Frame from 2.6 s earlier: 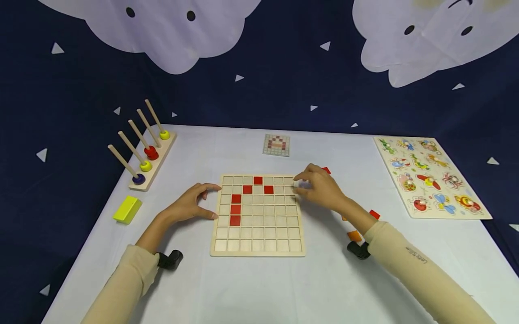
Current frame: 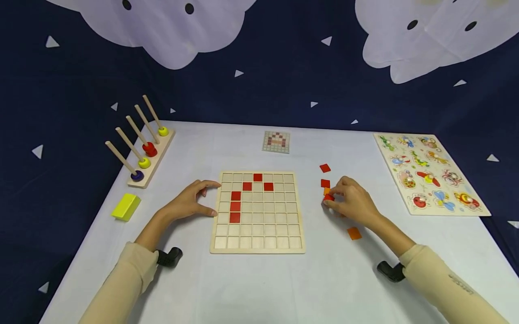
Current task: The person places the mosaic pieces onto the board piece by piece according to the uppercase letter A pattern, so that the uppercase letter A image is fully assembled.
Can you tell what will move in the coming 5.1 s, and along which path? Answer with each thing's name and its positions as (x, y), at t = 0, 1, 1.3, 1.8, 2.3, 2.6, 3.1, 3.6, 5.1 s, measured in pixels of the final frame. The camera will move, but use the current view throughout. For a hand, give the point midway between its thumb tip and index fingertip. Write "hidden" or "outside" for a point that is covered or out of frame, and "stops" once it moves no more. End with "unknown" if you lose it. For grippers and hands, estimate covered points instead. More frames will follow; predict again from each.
red square mosaic tile: (328, 199) (280, 195) stops
red square mosaic tile: (325, 184) (325, 184) (325, 184) (325, 184) (325, 184) (325, 184) (324, 183) (324, 183) (280, 207)
right hand: (329, 201) (279, 198) (278, 199) (290, 189) (326, 180) (331, 183) (329, 184) (327, 185) (284, 209)

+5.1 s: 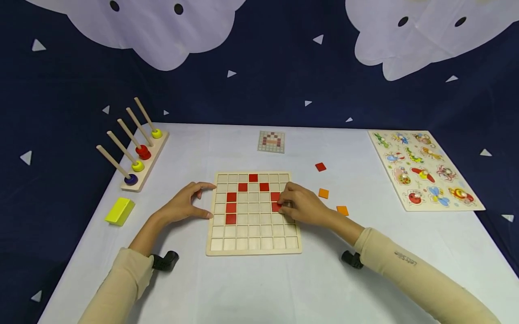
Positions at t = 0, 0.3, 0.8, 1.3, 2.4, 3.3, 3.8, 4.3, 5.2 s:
red square mosaic tile: (320, 167) (320, 167) (320, 167) (320, 167) (317, 185) (286, 216) (277, 217) stops
right hand: (280, 209) (279, 208) (307, 182) (322, 168) (320, 187) (287, 218) (279, 221) (286, 213) (325, 195)

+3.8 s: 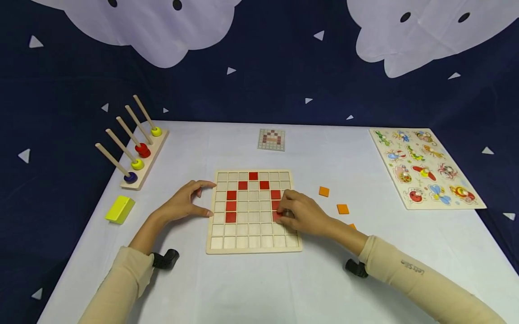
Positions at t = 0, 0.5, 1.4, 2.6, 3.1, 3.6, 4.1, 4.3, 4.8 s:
orange square mosaic tile: (324, 192) (324, 192) (324, 191) (276, 197) (252, 205) (244, 206) stops
right hand: (279, 219) (286, 211) (325, 194) (277, 200) (253, 206) (243, 208) (241, 208) (246, 206) (299, 203)

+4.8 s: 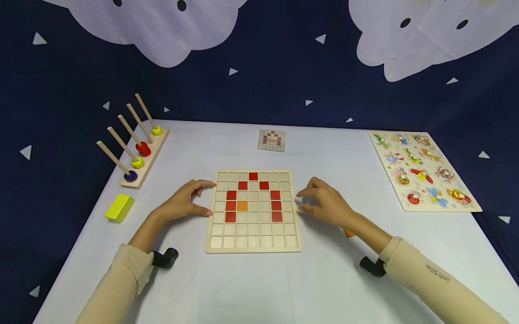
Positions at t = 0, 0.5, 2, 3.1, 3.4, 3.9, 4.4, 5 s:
orange square mosaic tile: (341, 210) (341, 210) (281, 208) (253, 205) stops
orange square mosaic tile: (349, 233) (349, 233) (349, 233) (349, 233) (349, 233) (350, 232) (351, 232) (328, 224)
right hand: (299, 203) (337, 209) (283, 210) (253, 208) (260, 206) (314, 215) (349, 232) (333, 228)

